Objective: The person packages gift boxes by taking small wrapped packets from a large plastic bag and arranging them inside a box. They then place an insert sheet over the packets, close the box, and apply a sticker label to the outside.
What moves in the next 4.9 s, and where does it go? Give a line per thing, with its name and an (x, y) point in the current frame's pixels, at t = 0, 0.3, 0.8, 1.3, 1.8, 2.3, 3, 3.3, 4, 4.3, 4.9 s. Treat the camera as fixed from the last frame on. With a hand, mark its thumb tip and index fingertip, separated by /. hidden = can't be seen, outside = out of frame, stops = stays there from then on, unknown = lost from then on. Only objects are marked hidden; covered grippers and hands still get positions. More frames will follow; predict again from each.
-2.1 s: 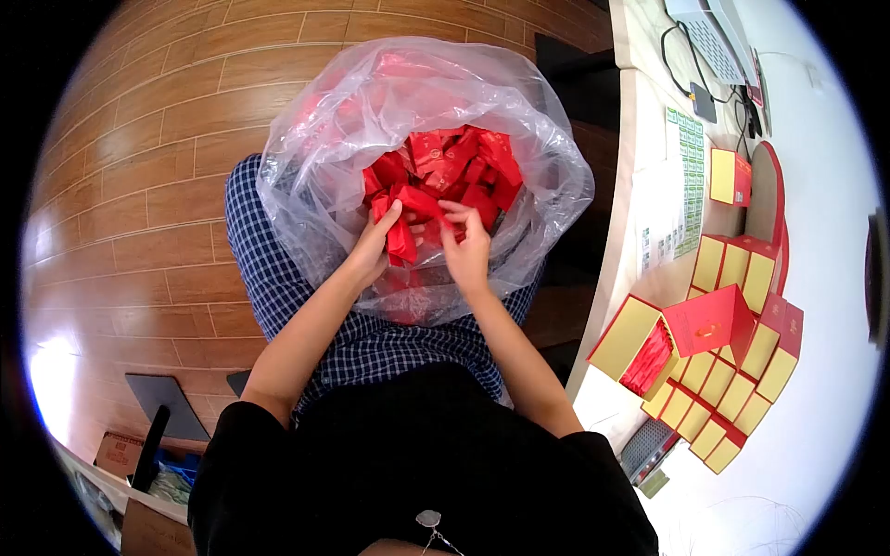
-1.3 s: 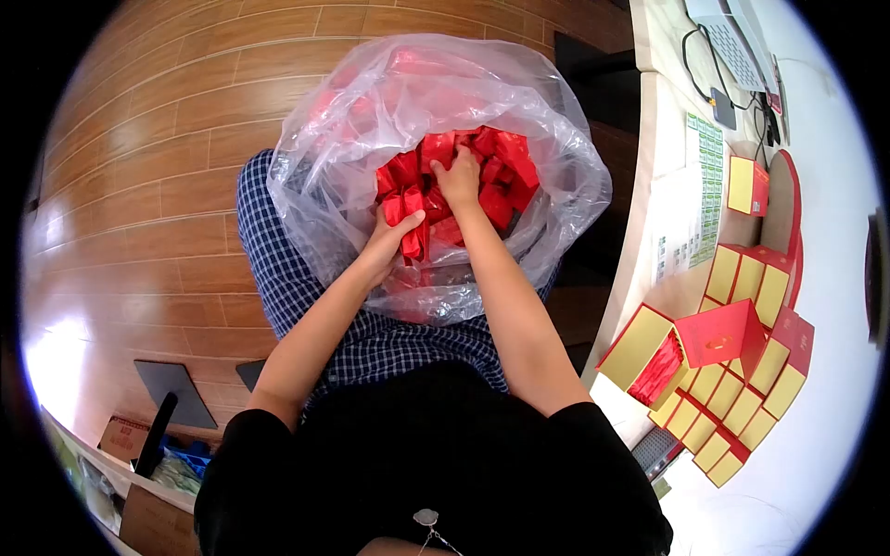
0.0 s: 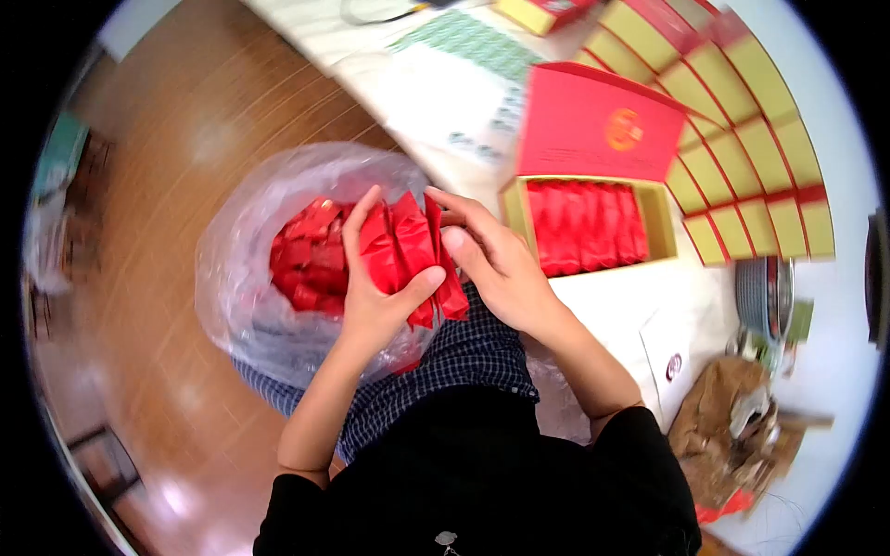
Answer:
bunch of red wrapped packets: (413, 254) (703, 231) (694, 223) (685, 226) (651, 240) (610, 226) hidden hidden hidden hidden hidden
small bunch of red wrapped packets: hidden hidden hidden hidden hidden hidden (301, 294) (309, 288) (327, 307) (321, 305) (314, 317)
left hand: (444, 272)/(378, 194) (682, 246)/(653, 161) (688, 206)/(656, 173) (675, 198)/(652, 181) (656, 201)/(654, 179) (570, 205)/(573, 195) (306, 329)/(297, 320) (306, 327)/(297, 318) (311, 302)/(319, 283) (303, 298)/(283, 281) (310, 293)/(304, 291)
right hand: (449, 236)/(441, 195) (689, 214)/(683, 171) (697, 189)/(678, 182) (683, 191)/(671, 209) (659, 204)/(654, 215) (660, 198)/(662, 187) (306, 305)/(303, 270) (310, 306)/(311, 278) (346, 303)/(333, 328) (364, 297)/(350, 321) (338, 348)/(322, 322)

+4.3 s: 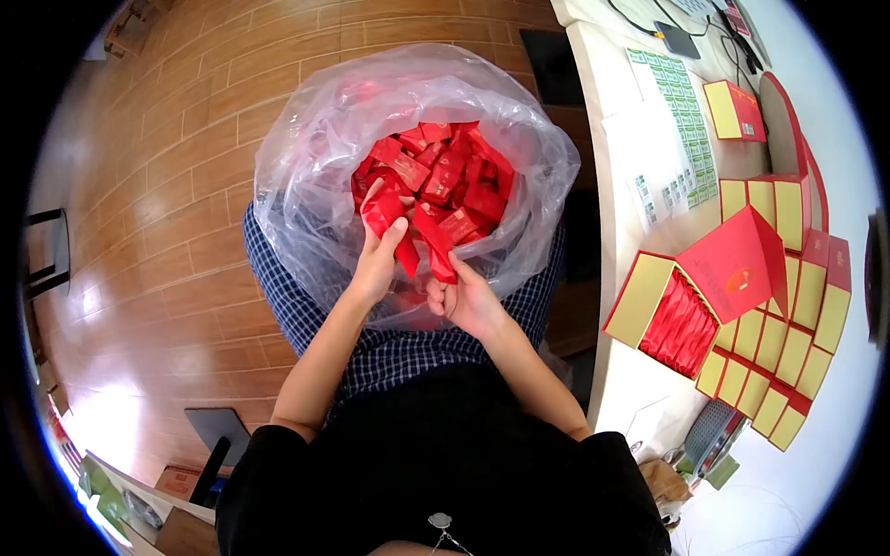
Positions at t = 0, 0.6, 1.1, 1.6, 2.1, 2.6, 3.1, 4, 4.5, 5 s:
small bunch of red wrapped packets: (410, 234) (402, 245) (420, 248) (525, 249) (757, 388) (742, 369) (734, 353) (714, 366) (714, 370) (703, 373)
left hand: (403, 220)/(380, 181) (415, 219)/(393, 203) (442, 255)/(414, 204) (542, 295)/(507, 201) (722, 373)/(743, 357) (702, 347)/(699, 348) (700, 345)/(693, 344) (698, 351)/(692, 340) (694, 347)/(691, 342) (714, 345)/(712, 339)
right hand: (455, 251)/(427, 264) (416, 295)/(418, 261) (439, 261)/(449, 239) (538, 282)/(576, 231) (762, 394)/(784, 399) (748, 372)/(767, 372) (731, 356)/(752, 348) (734, 342)/(730, 344) (734, 340)/(728, 346) (730, 331)/(730, 335)

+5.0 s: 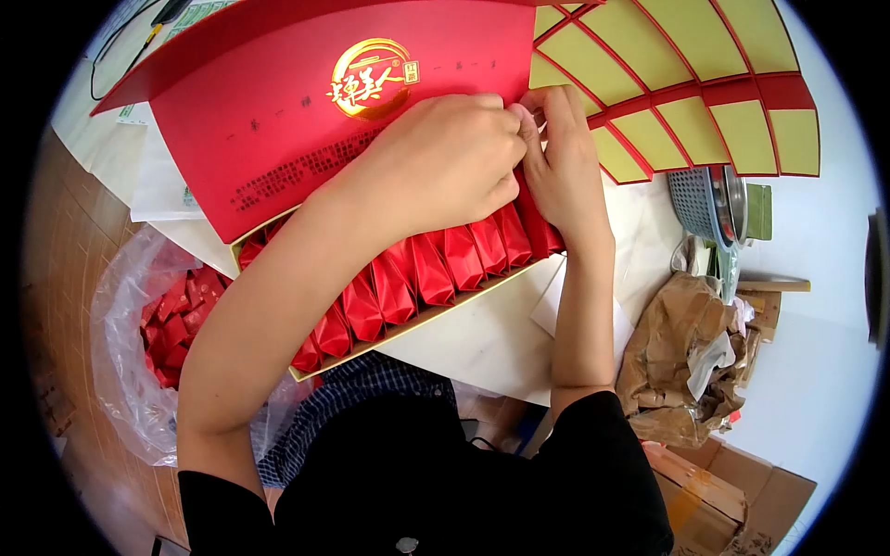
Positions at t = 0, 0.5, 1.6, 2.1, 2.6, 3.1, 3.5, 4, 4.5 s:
translucent insert sheet with red logo: (551, 306) (551, 306) (551, 306) (578, 313) (575, 312) (457, 249) (388, 266) (394, 252) (384, 254)
left hand: (495, 171)/(482, 166) (509, 227)/(516, 161) (508, 260)/(523, 198) (503, 258)/(521, 200) (505, 253)/(521, 195) (303, 261)/(339, 244) (244, 289)/(221, 230) (248, 290)/(234, 248) (210, 258)/(174, 201)
right hand: (513, 114)/(525, 116) (503, 113)/(525, 114) (594, 295)/(605, 289) (552, 346)/(572, 325) (586, 333)/(591, 323) (473, 318)/(460, 313) (366, 348)/(341, 324) (493, 242)/(484, 216) (542, 205)/(529, 173)

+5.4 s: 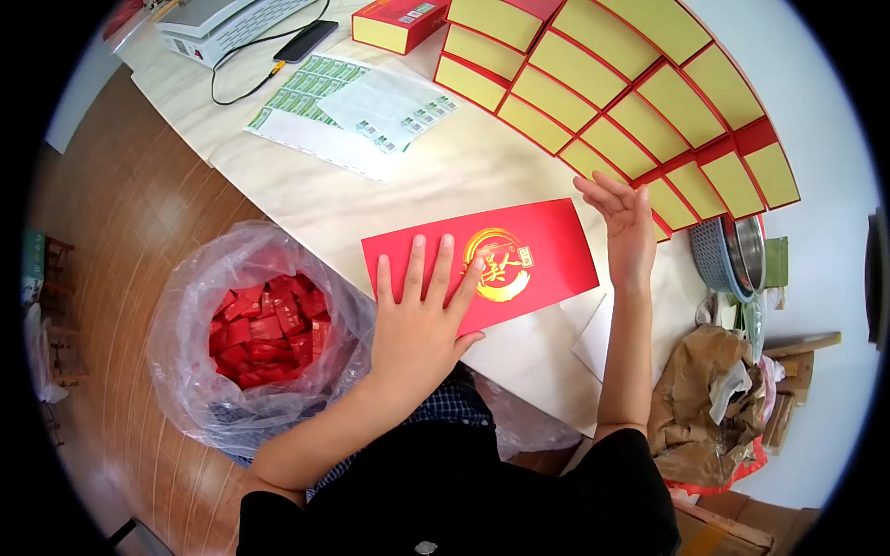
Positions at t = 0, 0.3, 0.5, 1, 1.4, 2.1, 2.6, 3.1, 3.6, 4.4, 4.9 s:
white sticker backing sheet: (388, 108) (388, 108) (381, 108) (382, 116) (338, 112) (328, 119) (327, 129) (401, 113) stops
white QR code sticker: hidden hidden hidden hidden (387, 126) (393, 111) (366, 136) (404, 101) (440, 160) (396, 279) (394, 281)
left hand: (479, 337)/(478, 262) (458, 333)/(476, 264) (381, 216)/(373, 172) (342, 123)/(348, 131) (354, 117)/(351, 115) (375, 110)/(378, 102) (316, 117)/(334, 116) (327, 191)/(336, 180) (388, 267)/(384, 246) (362, 277)/(387, 265) (362, 276)/(387, 265)
right hand: (645, 184)/(591, 175) (503, 111)/(483, 109) (419, 130)/(412, 113) (410, 148)/(399, 144) (405, 108)/(410, 102) (393, 113)/(397, 106) (377, 131)/(380, 122) (414, 96)/(420, 93) (457, 153)/(451, 126) (413, 272)/(403, 226) (411, 275)/(400, 226)

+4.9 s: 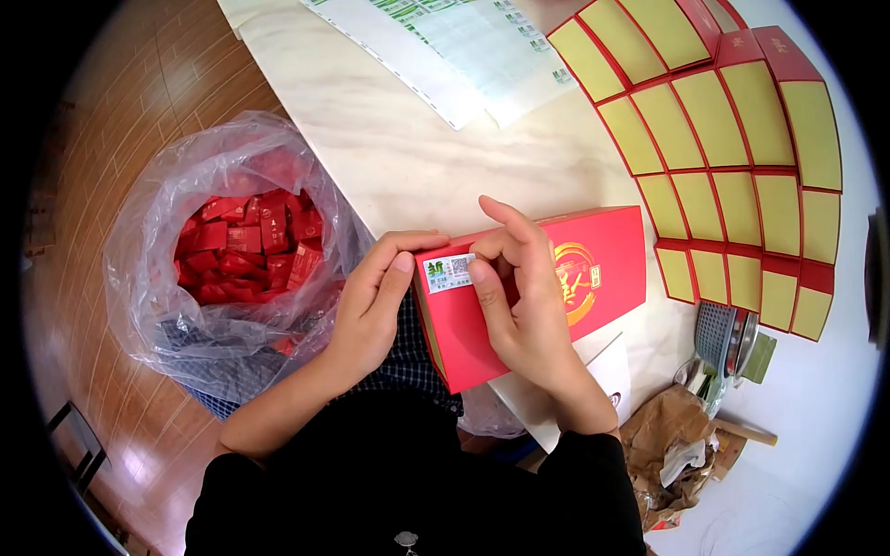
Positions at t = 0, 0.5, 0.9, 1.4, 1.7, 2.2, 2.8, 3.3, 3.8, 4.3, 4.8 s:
red and gold gift box: (533, 292) (533, 293) (532, 292) (533, 288) (535, 282) (618, 221) (515, 225) stops
left hand: (407, 250)/(438, 241) (422, 266)/(440, 241) (438, 280)/(446, 242) (471, 256)/(471, 241) (410, 241)/(445, 235) (300, 265)/(337, 230) (325, 86)/(316, 47) (357, 65)/(337, 23) stops
right hand: (471, 271)/(483, 206) (473, 270)/(485, 205) (464, 270)/(479, 201) (513, 312)/(534, 272) (446, 366)/(486, 337) (737, 350)/(744, 297) (588, 139)/(623, 102) (327, 3)/outside (323, 5)/outside (321, 7)/outside (315, 8)/outside

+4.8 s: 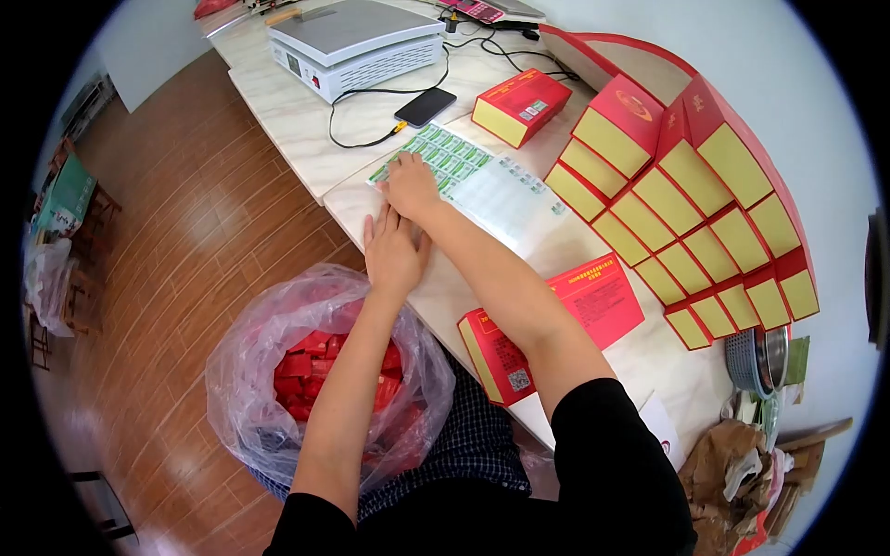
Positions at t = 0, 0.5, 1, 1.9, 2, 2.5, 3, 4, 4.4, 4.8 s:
green QR code sticker: hidden (377, 180) (411, 141) (564, 358) (564, 358) (563, 358) (563, 357) (570, 352) (568, 363) (572, 366)
left hand: (424, 233)/(407, 204) (424, 235)/(406, 206) (423, 231)/(406, 202) (519, 384)/(532, 375) (519, 383)/(531, 376) (518, 384)/(530, 375) (520, 385)/(532, 375) (554, 409)/(568, 352) (583, 425)/(596, 378) (508, 332)/(503, 310)
right hand: (378, 185)/(395, 168) (372, 192)/(377, 170) (417, 140)/(420, 131) (557, 361)/(577, 347) (554, 362)/(575, 348) (554, 362)/(575, 349) (556, 361)/(576, 348) (623, 326)/(622, 307) (642, 332)/(647, 309) (566, 386)/(581, 359)

